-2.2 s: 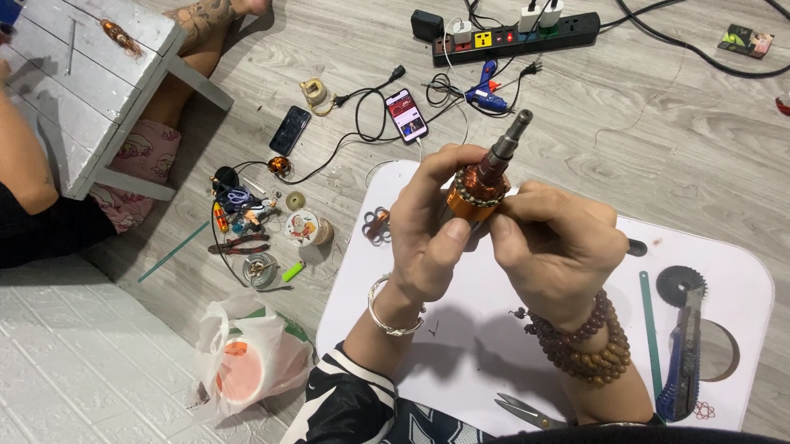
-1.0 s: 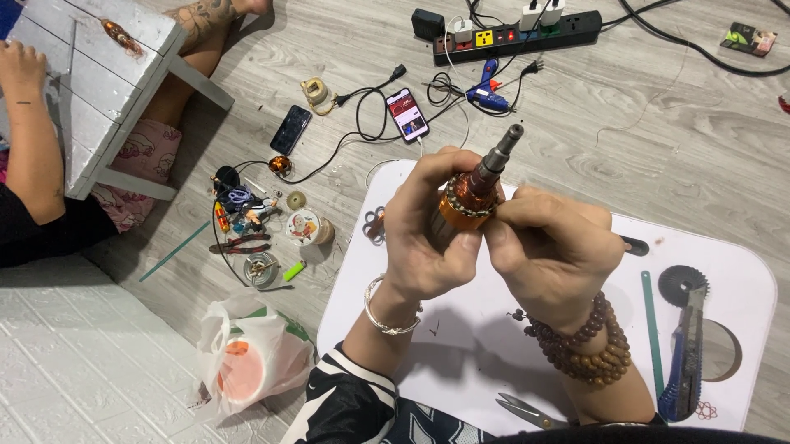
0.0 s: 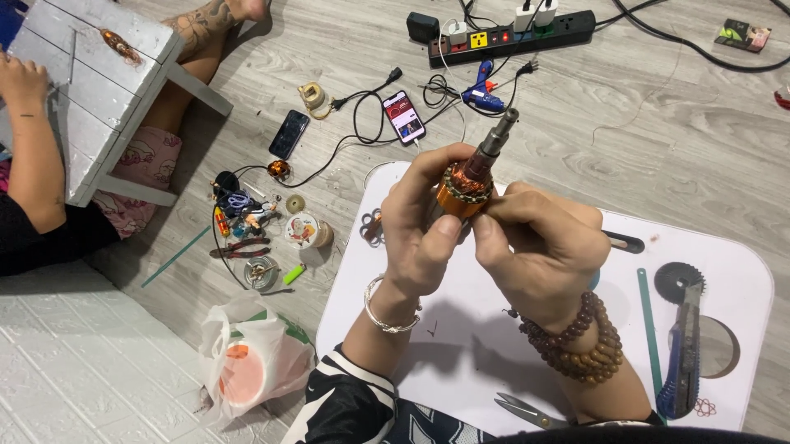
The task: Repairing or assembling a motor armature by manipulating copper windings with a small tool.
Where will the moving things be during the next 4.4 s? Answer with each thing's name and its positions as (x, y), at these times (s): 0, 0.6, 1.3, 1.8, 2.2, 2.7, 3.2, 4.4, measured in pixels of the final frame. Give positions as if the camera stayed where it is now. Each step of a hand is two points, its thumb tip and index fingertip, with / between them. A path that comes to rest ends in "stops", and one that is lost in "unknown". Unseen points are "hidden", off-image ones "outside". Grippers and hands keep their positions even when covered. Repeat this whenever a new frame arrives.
copper-wound motor armature: (465, 189) (472, 181) (471, 182) (468, 184) (472, 183) (478, 176) (471, 167) (494, 191)
left hand: (455, 225)/(468, 151) (456, 211)/(478, 129) (463, 218)/(478, 143) (468, 224)/(473, 151) (478, 218)/(478, 147) (465, 191)/(480, 134) (447, 170)/(479, 137) (488, 224)/(492, 157)
right hand: (480, 224)/(482, 225) (486, 214)/(482, 206) (486, 220)/(486, 215) (483, 221)/(483, 217) (485, 219)/(487, 217) (485, 213)/(487, 214) (472, 199)/(490, 160) (506, 200)/(502, 172)

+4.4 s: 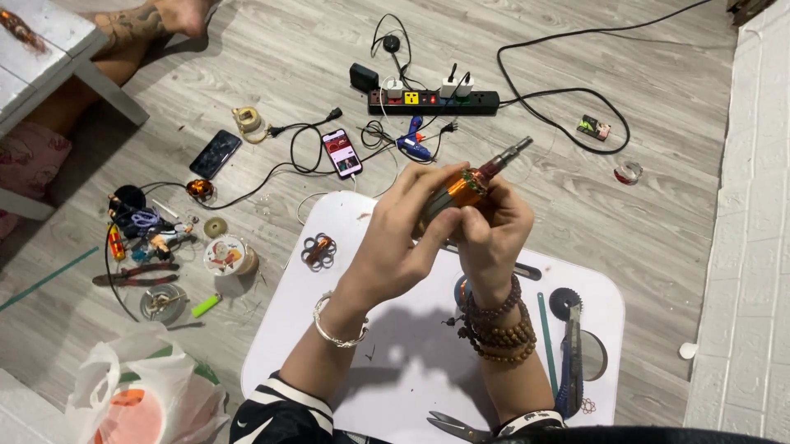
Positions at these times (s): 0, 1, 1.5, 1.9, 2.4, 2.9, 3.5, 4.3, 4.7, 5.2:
copper-wound motor armature: (467, 189) (452, 183) (454, 193) (451, 190) (454, 191) (458, 199) (452, 191) (435, 181) (406, 174) (439, 190)
thin copper wire strand: hidden (465, 204) hidden hidden hidden hidden (464, 221) (460, 217) (455, 215) (449, 213)
left hand: (463, 213)/(465, 165) (445, 203)/(460, 154) (434, 203)/(463, 163) (444, 210)/(460, 169) (454, 214)/(460, 168) (449, 213)/(474, 176) (448, 204)/(464, 166) (437, 199)/(442, 153) (410, 196)/(412, 146) (449, 215)/(444, 161)
right hand: (465, 202)/(461, 182) (466, 209)/(470, 212) (463, 213)/(467, 216) (465, 212)/(467, 213) (460, 217)/(468, 220) (466, 223)/(468, 231) (459, 227)/(467, 216) (467, 217)/(473, 223) (481, 230)/(472, 212) (454, 225)/(458, 218)

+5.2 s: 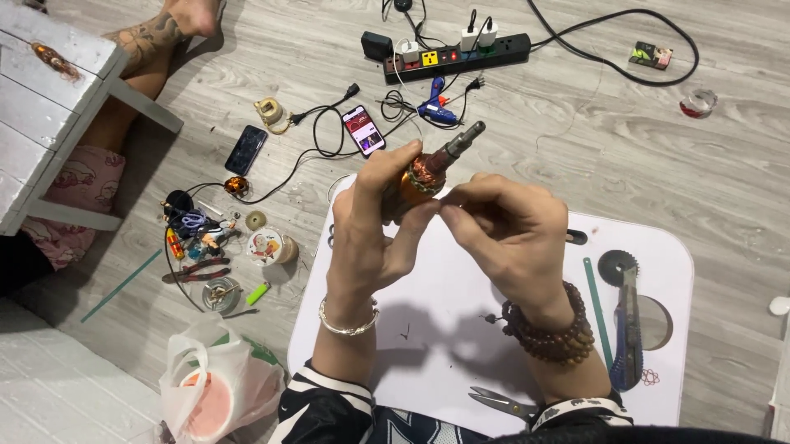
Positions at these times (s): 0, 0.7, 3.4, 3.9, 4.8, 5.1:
copper-wound motor armature: (422, 179) (322, 165) (446, 205) (442, 191) (242, 245) (399, 232)
thin copper wire strand: (439, 202) (425, 202) (458, 265) (429, 268) (391, 271) (425, 267)
left hand: (440, 203)/(418, 148) (336, 179)/(305, 131) (436, 227)/(457, 169) (446, 209)/(449, 156) (223, 277)/(231, 216) (401, 243)/(406, 214)
right hand: (447, 214)/(449, 207) (502, 220)/(503, 215) unknown

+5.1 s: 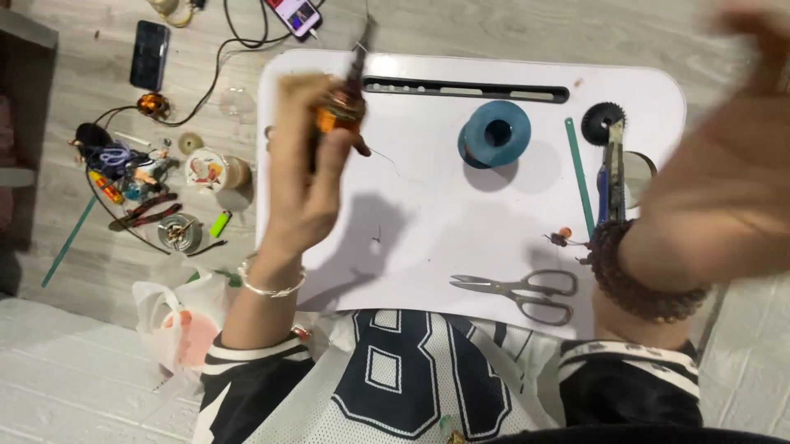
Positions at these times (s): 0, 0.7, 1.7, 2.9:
copper-wound motor armature: (341, 111) (384, 150) (387, 158) (394, 162)
thin copper wire strand: (384, 159) (442, 205) (442, 205) (408, 195)
left hand: (348, 127)/(346, 79) (393, 163)/(375, 140) (399, 165)/(378, 149) (403, 172)/(380, 152)
right hand: outside/(779, 58) (489, 202)/(490, 172) (489, 259)/(488, 235) (419, 197)/(420, 182)

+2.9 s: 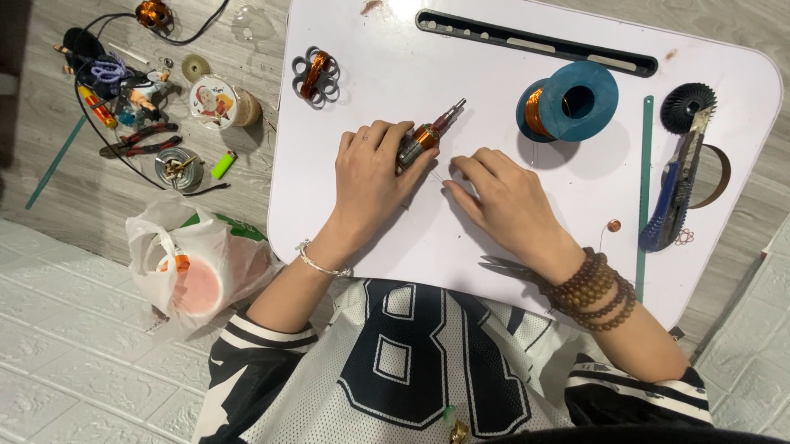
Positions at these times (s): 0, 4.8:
copper-wound motor armature: (425, 137) (485, 173)
thin copper wire strand: (439, 178) (527, 221)
left hand: (435, 149)/(410, 124) (441, 159)/(467, 95)
right hand: (449, 179)/(452, 162) (763, 270)/(697, 181)

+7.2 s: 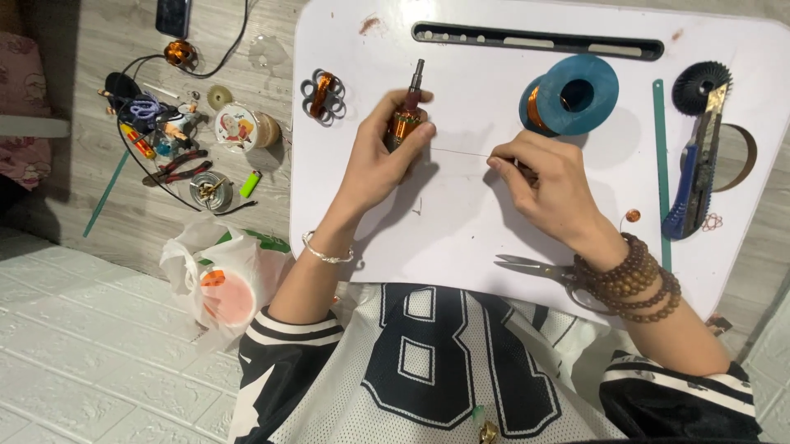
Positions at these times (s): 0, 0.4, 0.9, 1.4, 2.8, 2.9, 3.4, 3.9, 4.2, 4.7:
copper-wound motor armature: (406, 123) (397, 125) (379, 112) (348, 18) outside outside outside outside outside outside
thin copper wire strand: (464, 153) (461, 149) (431, 127) (313, 44) outside outside outside outside hidden hidden
left hand: (430, 126)/(425, 95) (404, 144)/(404, 88) (408, 126)/(391, 51) (363, 73)/outside (291, 22)/outside (283, 12)/outside (365, 34)/outside (408, 60)/outside (424, 51)/outside (365, 77)/outside
right hand: (496, 154)/(489, 156) (510, 146)/(501, 151) (425, 141)/(408, 95) (423, 26)/(426, 44) outside outside outside (452, 27)/(454, 9) (458, 16)/(465, 10) (488, 10)/(492, 1)

